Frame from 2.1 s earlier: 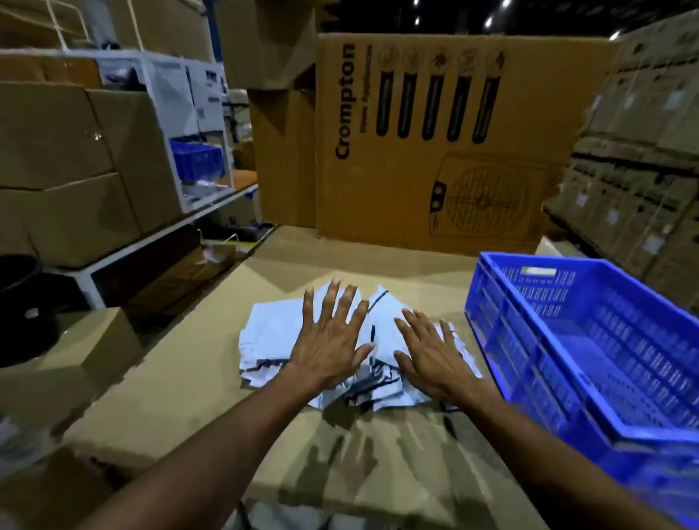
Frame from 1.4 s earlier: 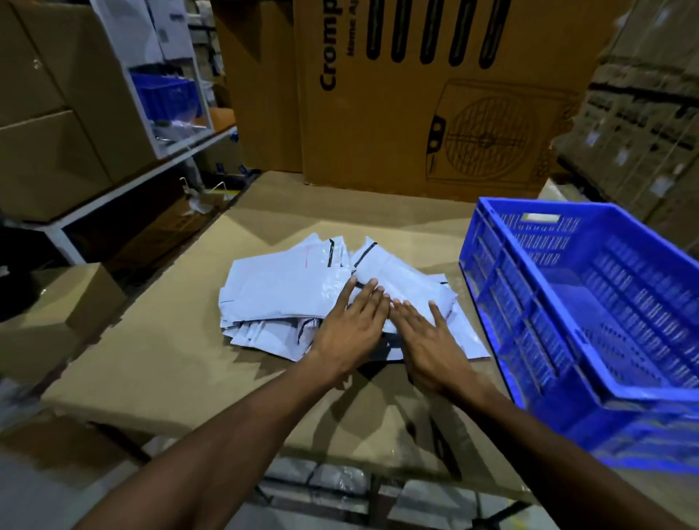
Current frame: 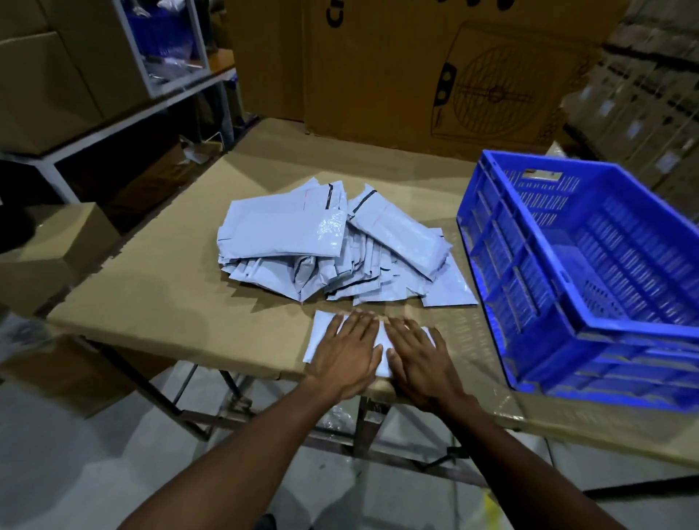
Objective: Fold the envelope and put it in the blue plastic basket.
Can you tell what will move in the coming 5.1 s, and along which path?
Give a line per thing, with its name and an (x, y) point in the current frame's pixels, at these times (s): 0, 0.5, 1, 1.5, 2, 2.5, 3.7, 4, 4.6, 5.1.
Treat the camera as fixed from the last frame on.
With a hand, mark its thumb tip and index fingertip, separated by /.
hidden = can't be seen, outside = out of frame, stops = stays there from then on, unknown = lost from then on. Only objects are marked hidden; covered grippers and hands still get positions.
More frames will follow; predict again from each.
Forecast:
white plastic mailer envelope: (377, 344) (377, 347) (374, 347) (377, 349) (376, 347) (369, 349) (367, 349) (372, 348) (377, 333) (374, 317)
left hand: (379, 344)/(372, 318) (379, 353)/(373, 323) (348, 347)/(342, 319) (370, 334)/(362, 305) (366, 349)/(359, 323) (348, 350)/(341, 322) (351, 348)/(344, 320) (350, 347)/(347, 315) (333, 351)/(348, 318) (325, 344)/(299, 296)
right hand: (393, 354)/(391, 331) (392, 354)/(388, 331) (364, 350)/(362, 333) (396, 349)/(395, 336) (389, 355)/(393, 333) (368, 350)/(373, 332) (369, 351)/(376, 325) (389, 378)/(402, 324) (411, 376)/(374, 371) (414, 349)/(392, 334)

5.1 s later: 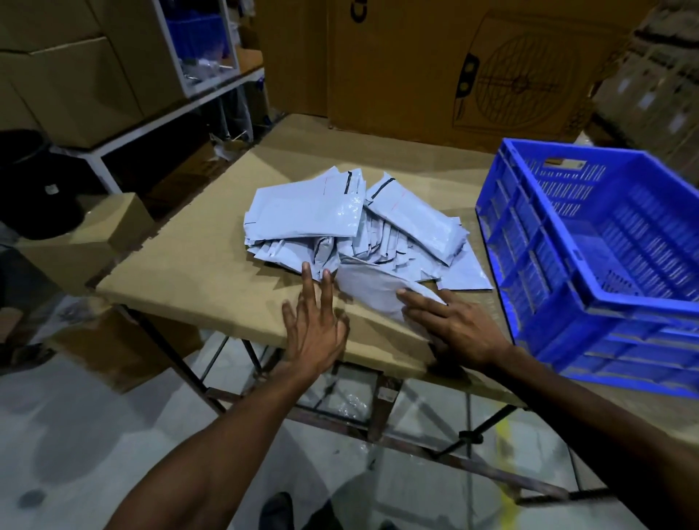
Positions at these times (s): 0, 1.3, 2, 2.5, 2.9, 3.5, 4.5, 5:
white plastic mailer envelope: (388, 293) (390, 332) (394, 330) (385, 329) (377, 329) (375, 318) (445, 249) (603, 159)
left hand: (342, 319)/(318, 273) (361, 328)/(357, 302) (360, 326)/(356, 298) (362, 324)/(362, 301) (359, 325)/(359, 300) (365, 334)/(362, 284) (384, 319)/(365, 276) (445, 322)/(427, 280)
right hand: (426, 324)/(405, 309) (413, 335)/(424, 320) (424, 335)/(427, 313) (407, 334)/(414, 310) (388, 329)/(395, 309) (396, 333)/(393, 309) (474, 286)/(448, 265) (602, 185)/(590, 152)

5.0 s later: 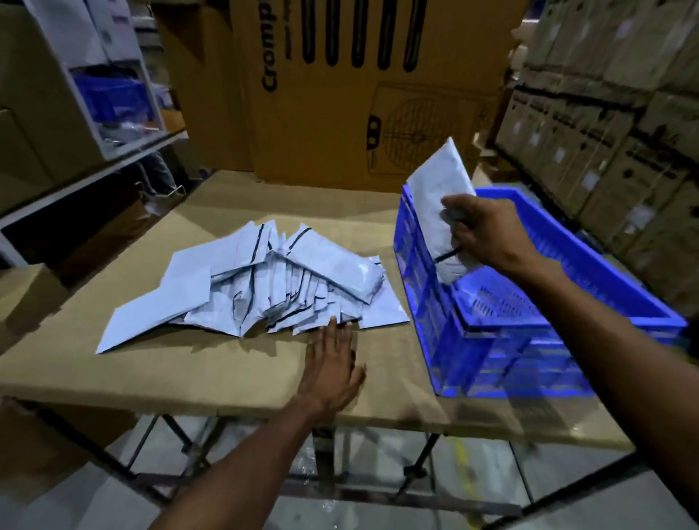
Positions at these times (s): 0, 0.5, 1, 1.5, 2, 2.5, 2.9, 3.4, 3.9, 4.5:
white plastic mailer envelope: (443, 210) (457, 263) (463, 286) (470, 308) hidden hidden hidden hidden hidden hidden
white plastic mailer envelope: (333, 263) (333, 263) (333, 263) (333, 263) (333, 263) (324, 257) (328, 257) (306, 328) (299, 366) (294, 368)
left hand: (362, 361)/(344, 322) (365, 360)/(351, 331) (363, 363)/(353, 335) (342, 367)/(331, 339) (267, 374)/(261, 349) (278, 368)/(269, 339) (279, 369)/(270, 339) (271, 367)/(245, 335) (246, 393)/(267, 352) (298, 368)/(299, 345)
right hand: (460, 226)/(447, 200) (453, 285)/(442, 266) (428, 285)/(420, 262) (406, 233)/(397, 219) (306, 307)/(308, 304) (333, 292)/(332, 262) (345, 288)/(337, 255) (335, 362)/(315, 329) (310, 392)/(295, 367) (308, 374)/(306, 351)

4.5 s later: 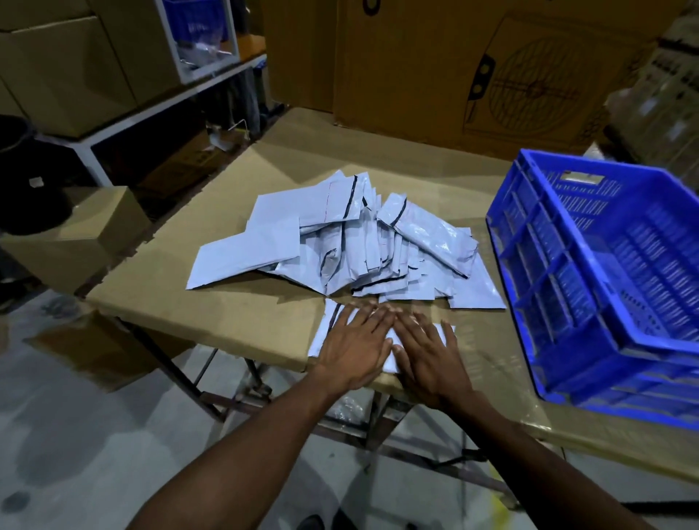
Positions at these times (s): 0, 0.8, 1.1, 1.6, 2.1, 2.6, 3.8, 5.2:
white plastic mailer envelope: (383, 338) (380, 340) (384, 343) (380, 341) (386, 342) (383, 340) (386, 334) (405, 348)
left hand: (389, 339)/(387, 314) (365, 339)/(368, 311) (369, 343)/(369, 312) (370, 345)/(370, 311) (375, 335)/(370, 303) (397, 337)/(394, 313) (381, 356)/(378, 306) (370, 335)/(363, 309)
right hand: (400, 348)/(396, 322) (397, 348)/(394, 323) (401, 350)/(399, 323) (385, 344)/(386, 318) (409, 346)/(410, 317) (405, 344)/(405, 325) (405, 360)/(408, 356) (395, 364)/(388, 344)

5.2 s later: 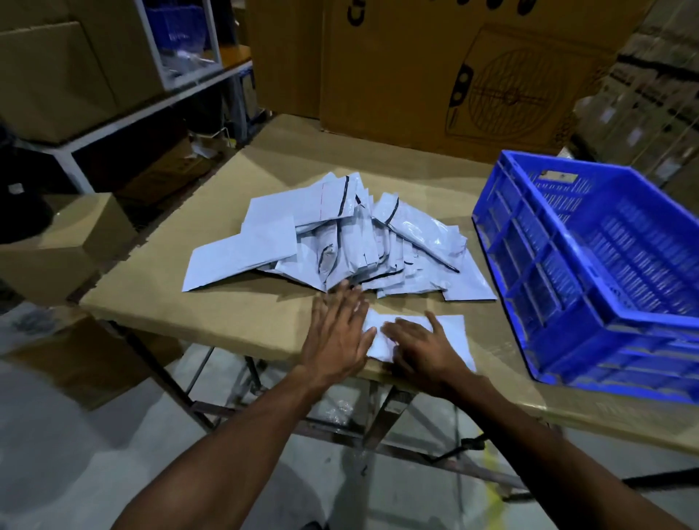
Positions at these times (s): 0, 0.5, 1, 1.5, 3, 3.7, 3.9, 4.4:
white plastic mailer envelope: (406, 339) (392, 341) (392, 342) (393, 339) (403, 338) (384, 347) (385, 348) (391, 346)
left hand: (373, 327)/(364, 304) (372, 337)/(373, 315) (373, 340)/(378, 317) (379, 337)/(382, 311) (359, 320)/(357, 299) (381, 339)/(378, 319) (375, 343)/(368, 316) (375, 339)/(371, 308)
right hand: (398, 355)/(389, 337) (411, 341)/(413, 315) (401, 343)/(399, 320) (413, 368)/(403, 330) (403, 354)/(397, 331) (398, 349)/(402, 323) (405, 350)/(405, 322) (396, 371)/(394, 325)

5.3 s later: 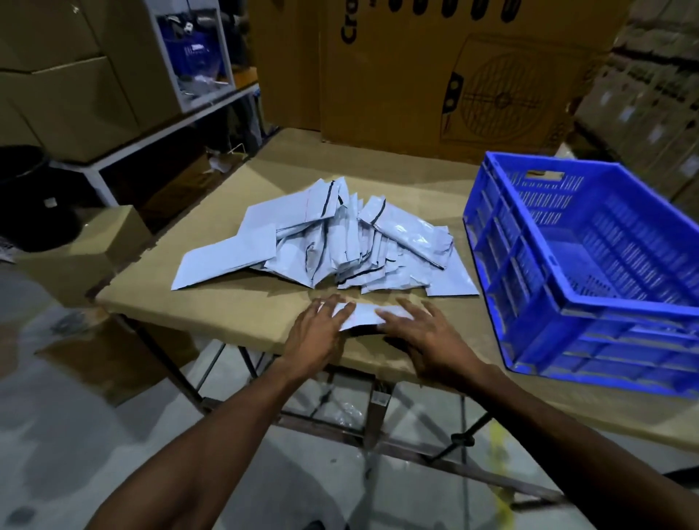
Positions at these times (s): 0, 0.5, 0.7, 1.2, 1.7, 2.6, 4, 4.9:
white plastic mailer envelope: (370, 315) (390, 291) (449, 262) (600, 185) (530, 253) hidden hidden hidden
white plastic mailer envelope: (406, 231) (406, 231) (406, 231) (406, 231) (406, 231) (406, 231) (402, 264) (357, 328)
left hand: (334, 342)/(349, 309) (359, 318)/(332, 274) (385, 325)/(362, 287) (436, 325)/(422, 295) (429, 326)/(417, 309) (426, 325)/(416, 315) (383, 318)/(372, 303) (336, 345)/(334, 313)
right hand: (404, 337)/(382, 327) (415, 321)/(403, 317) (463, 265)/(446, 256) (602, 187)/(594, 178) (528, 258)/(523, 249) (535, 214)/(526, 212) (429, 303)/(413, 275) (371, 346)/(368, 317)

